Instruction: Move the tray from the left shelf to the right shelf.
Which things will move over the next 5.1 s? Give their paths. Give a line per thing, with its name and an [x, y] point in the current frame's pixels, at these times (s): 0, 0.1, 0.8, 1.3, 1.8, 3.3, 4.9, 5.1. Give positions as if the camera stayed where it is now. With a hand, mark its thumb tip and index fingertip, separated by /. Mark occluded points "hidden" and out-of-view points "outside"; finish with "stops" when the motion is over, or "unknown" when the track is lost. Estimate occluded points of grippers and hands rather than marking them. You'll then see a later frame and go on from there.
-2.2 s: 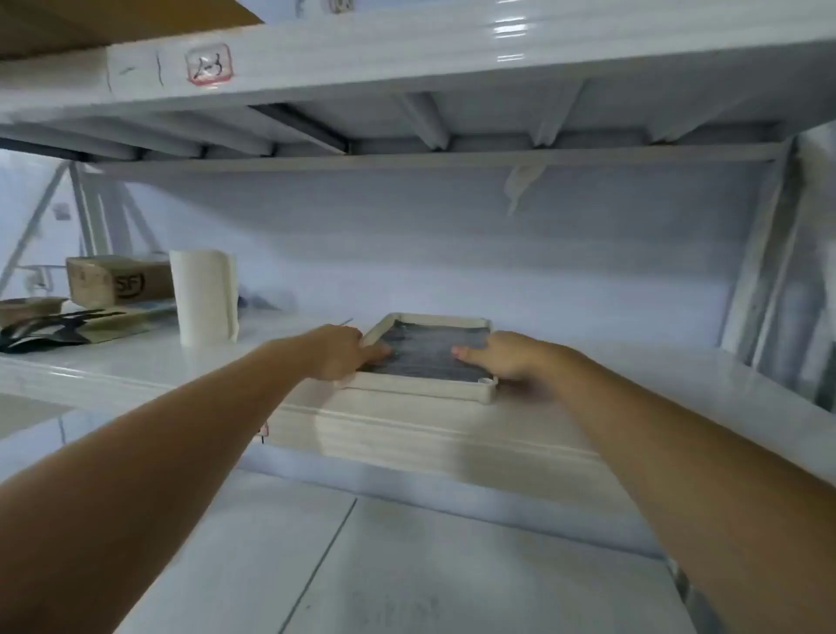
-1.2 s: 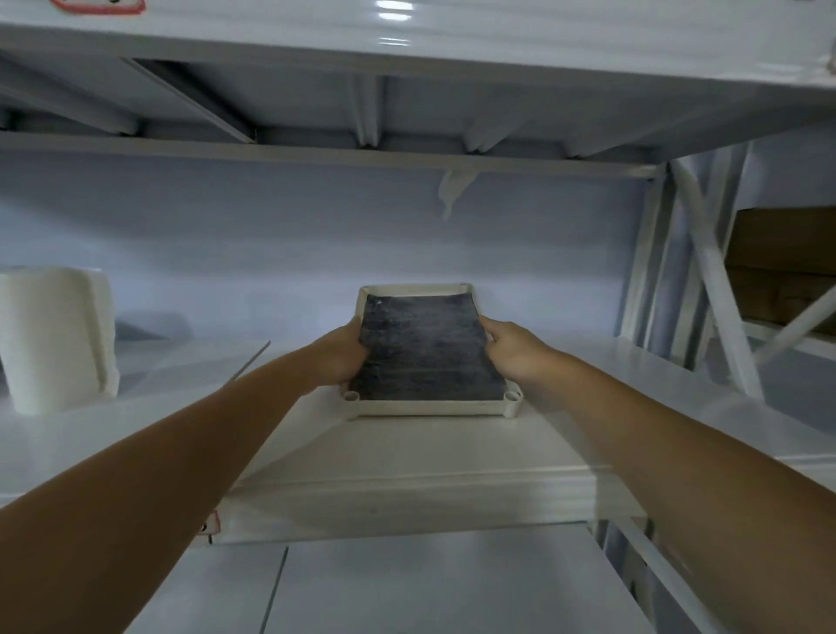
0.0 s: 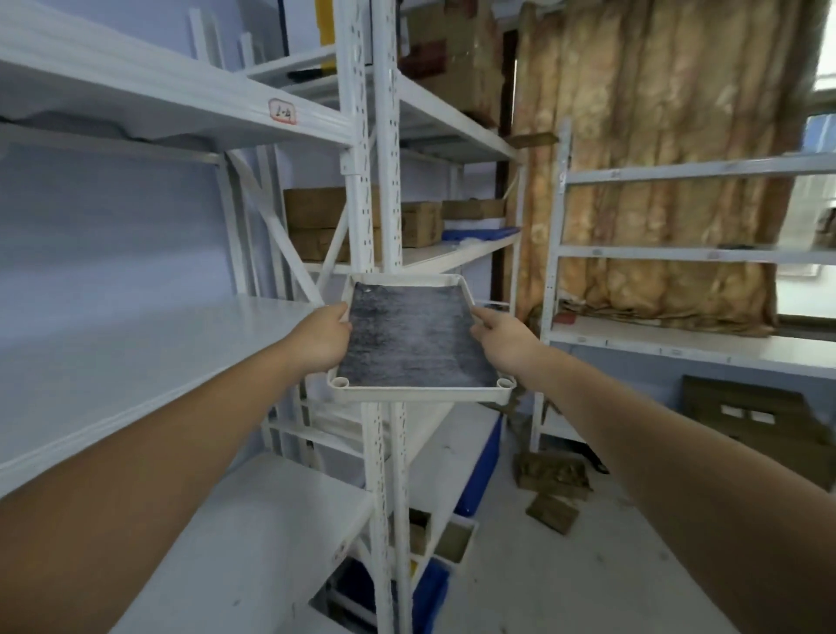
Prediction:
white tray with dark gray liner: [411, 337] [467, 337] [686, 336] [754, 321] [779, 301] [810, 255] [775, 249] [776, 249]
left hand: [346, 318]/[353, 322] [403, 317]/[414, 322] [631, 314]/[634, 317] [701, 299]/[695, 286] [737, 284]/[735, 278] [781, 247]/[778, 244] [754, 242]/[746, 247] [761, 233]/[751, 236]
right hand: [476, 322]/[469, 308] [532, 323]/[521, 310] [766, 335]/[747, 322] [824, 317]/[810, 305] outside/[828, 286] outside [796, 243]/[802, 248] [799, 233]/[803, 231]

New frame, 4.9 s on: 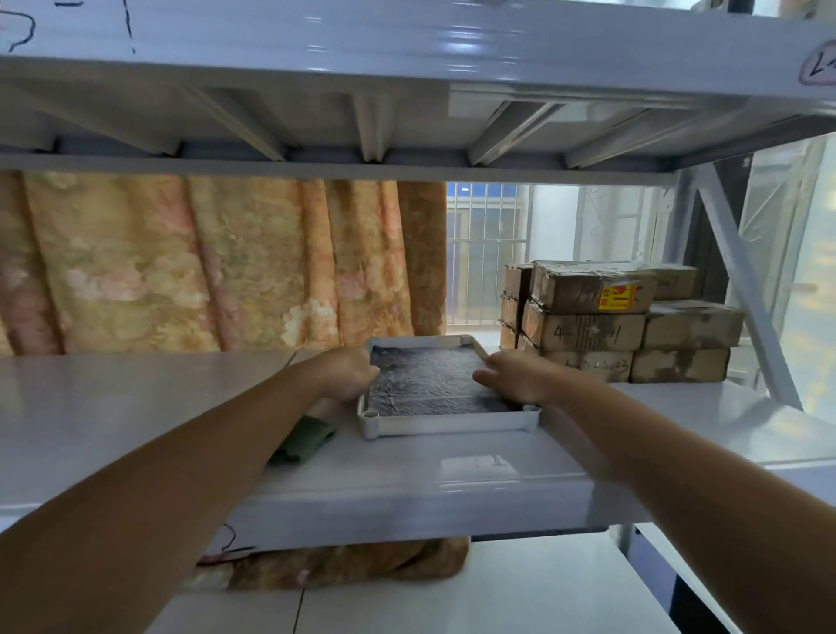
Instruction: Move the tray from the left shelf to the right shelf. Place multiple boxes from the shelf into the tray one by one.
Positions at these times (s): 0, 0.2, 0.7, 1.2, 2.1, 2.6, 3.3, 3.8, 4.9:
cardboard box with yellow front sticker: [592, 289] [592, 289] [592, 289] [592, 289] [536, 249] [430, 278] [406, 321] [406, 331] [413, 335]
left hand: [375, 367]/[361, 382] [386, 341]/[371, 347] [531, 310]/[518, 283] [587, 283]/[535, 253] [514, 249]/[497, 223] [405, 275]/[391, 253] [386, 325]/[377, 308] [385, 335]/[378, 318] [396, 333]/[386, 321]
right hand: [474, 370]/[492, 377] [475, 342]/[485, 329] [567, 308]/[557, 294] [625, 282]/[628, 252] [559, 248]/[563, 216] [446, 280]/[459, 252] [420, 325]/[429, 302] [420, 338]/[427, 315] [435, 336]/[436, 318]

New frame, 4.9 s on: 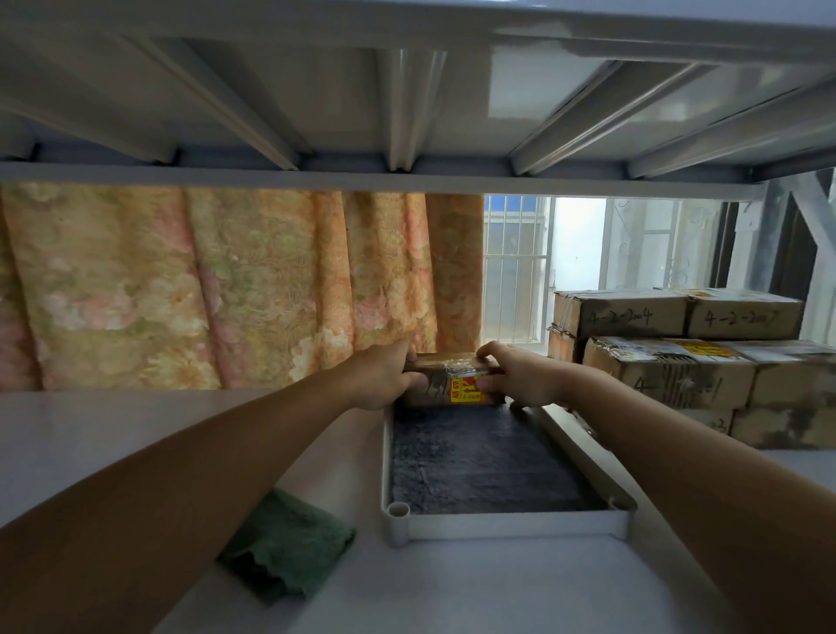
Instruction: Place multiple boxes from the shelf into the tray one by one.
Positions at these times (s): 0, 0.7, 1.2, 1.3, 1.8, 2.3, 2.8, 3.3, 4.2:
cardboard box with black stripes and yellow top label: [671, 374] [671, 374] [671, 374] [671, 374] [671, 374] [671, 374] [671, 372] [681, 367] [601, 351]
left hand: [428, 377]/[416, 361] [420, 381]/[402, 353] [565, 314]/[546, 274] [604, 323]/[579, 282] [817, 361]/[758, 346] [724, 364]/[675, 347] [677, 371]/[619, 353] [666, 368]/[633, 345] [570, 345]/[554, 306]
right hand: [475, 380]/[474, 357] [459, 387]/[465, 346] [581, 320]/[581, 280] [631, 327]/[627, 288] outside/[819, 331] [786, 376]/[763, 338] [708, 394]/[695, 335] [721, 370]/[701, 326] [619, 354]/[619, 293]

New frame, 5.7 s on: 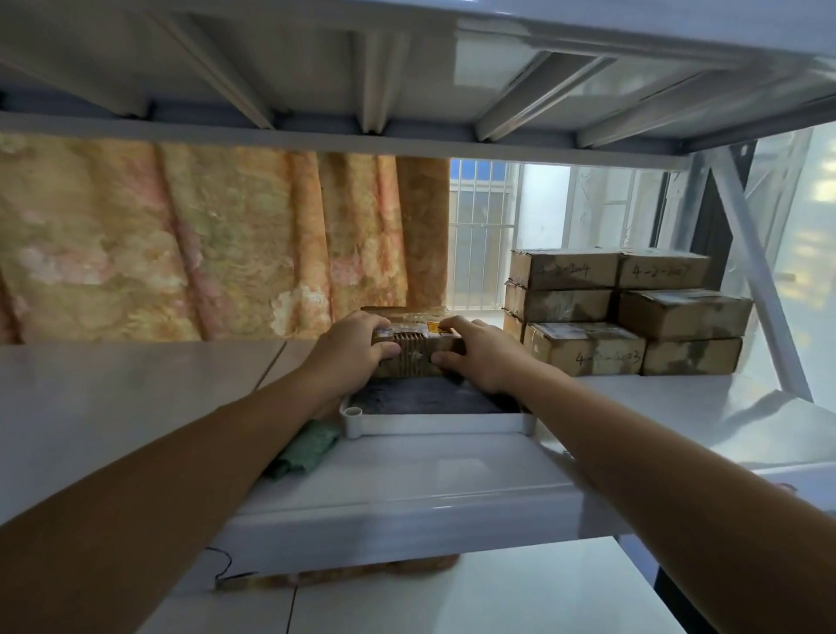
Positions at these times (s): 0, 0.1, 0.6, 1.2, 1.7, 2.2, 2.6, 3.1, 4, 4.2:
stained cardboard box with white label: [687, 314] [687, 314] [687, 314] [687, 314] [687, 314] [682, 315] [699, 310] [588, 306] [422, 368] [418, 373]
left hand: [399, 343]/[388, 321] [397, 344]/[385, 321] [463, 327]/[449, 303] [658, 320]/[626, 329] [689, 302]/[650, 285] [685, 318]/[652, 291] [691, 299]/[670, 274] [573, 298]/[549, 268] [399, 364]/[384, 323] [393, 369]/[377, 327]
right hand: [431, 353]/[441, 321] [431, 353]/[439, 321] [481, 326]/[484, 286] [686, 322]/[679, 287] [705, 311]/[718, 288] [698, 312]/[701, 288] [712, 310]/[720, 282] [606, 301]/[608, 266] [445, 361]/[463, 319] [442, 376]/[457, 333]

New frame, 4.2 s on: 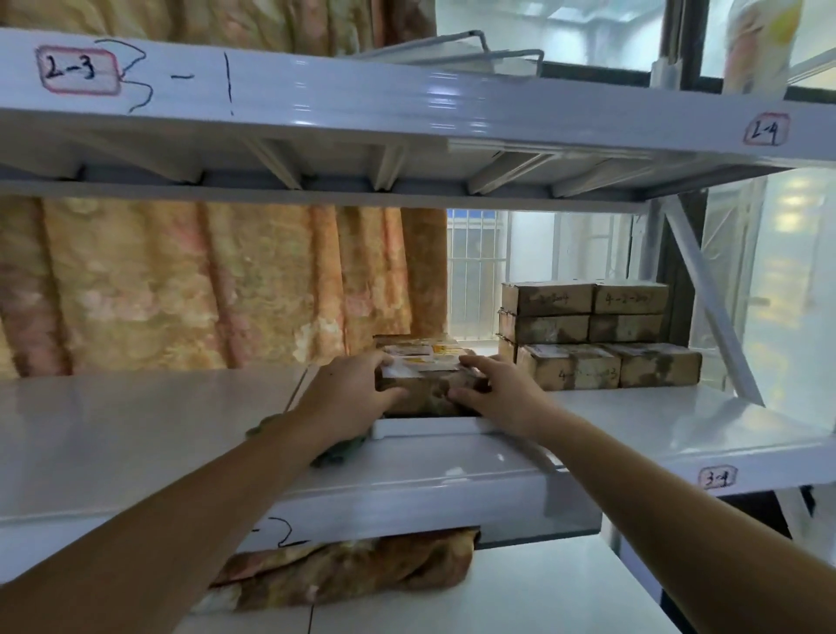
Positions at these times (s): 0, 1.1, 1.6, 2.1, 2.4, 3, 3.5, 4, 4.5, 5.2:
cardboard box marked 2-2004: [547, 298] [547, 298] [547, 298] [547, 298] [547, 298] [548, 300] [545, 274] [500, 286] [431, 295] [416, 318]
left hand: [409, 383]/[394, 350] [478, 365]/[456, 346] [585, 329]/[555, 308] [569, 293]/[546, 273] [550, 283]/[509, 276] [538, 296]/[520, 294] [530, 272]/[515, 272] [488, 284]/[477, 271] [407, 291]/[406, 272] [390, 322]/[393, 299]
right hand: [449, 388]/[459, 354] [499, 359]/[498, 326] [621, 330]/[613, 303] [600, 293]/[593, 267] [573, 290]/[570, 267] [562, 302]/[562, 281] [562, 280]/[563, 255] [514, 295]/[516, 262] [450, 300]/[451, 269] [436, 321]/[434, 300]

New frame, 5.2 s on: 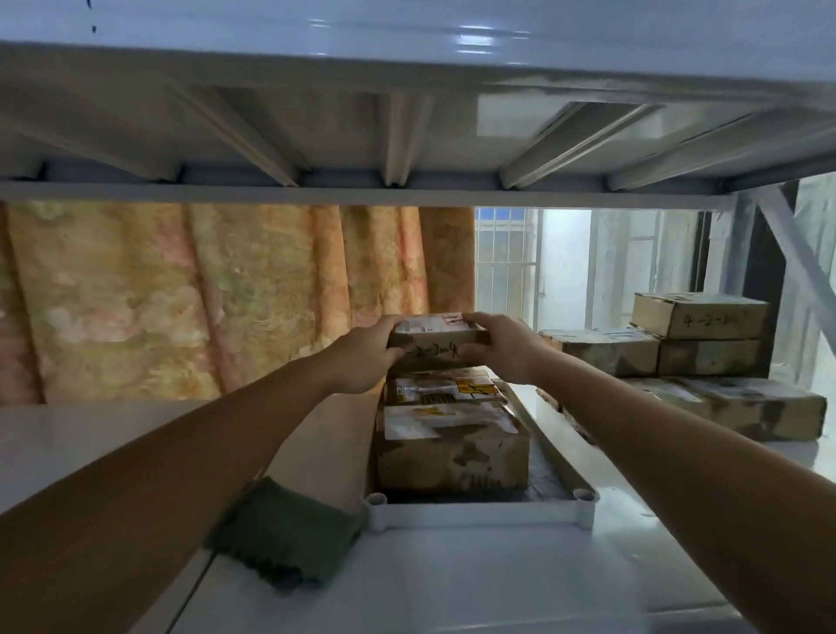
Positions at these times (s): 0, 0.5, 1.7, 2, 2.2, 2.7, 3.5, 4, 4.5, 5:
cardboard box marked 2-2004: [435, 342] [435, 354] [473, 354] [473, 354] [473, 354] [473, 354] [473, 354] [473, 354] hidden hidden
cardboard box marked 4-2-2007: [700, 316] [700, 316] [700, 316] [700, 316] [700, 316] [700, 316] [696, 318] [700, 308] [593, 318] [472, 335]
left hand: [402, 347]/[407, 317] [399, 352]/[405, 330] [512, 346]/[482, 313] [619, 370]/[573, 339] [679, 376]/[641, 372] [712, 325]/[675, 299] [686, 313]/[653, 300] [674, 295]/[656, 284] [576, 302]/[552, 297] [438, 326]/[430, 315]
right hand: [461, 347]/[457, 320] [458, 356]/[458, 331] [520, 361]/[519, 314] [634, 375]/[614, 343] [709, 385]/[689, 370] [751, 329]/[735, 305] [717, 321]/[717, 298] [729, 314]/[732, 283] [624, 318]/[616, 284] [505, 338]/[508, 295]

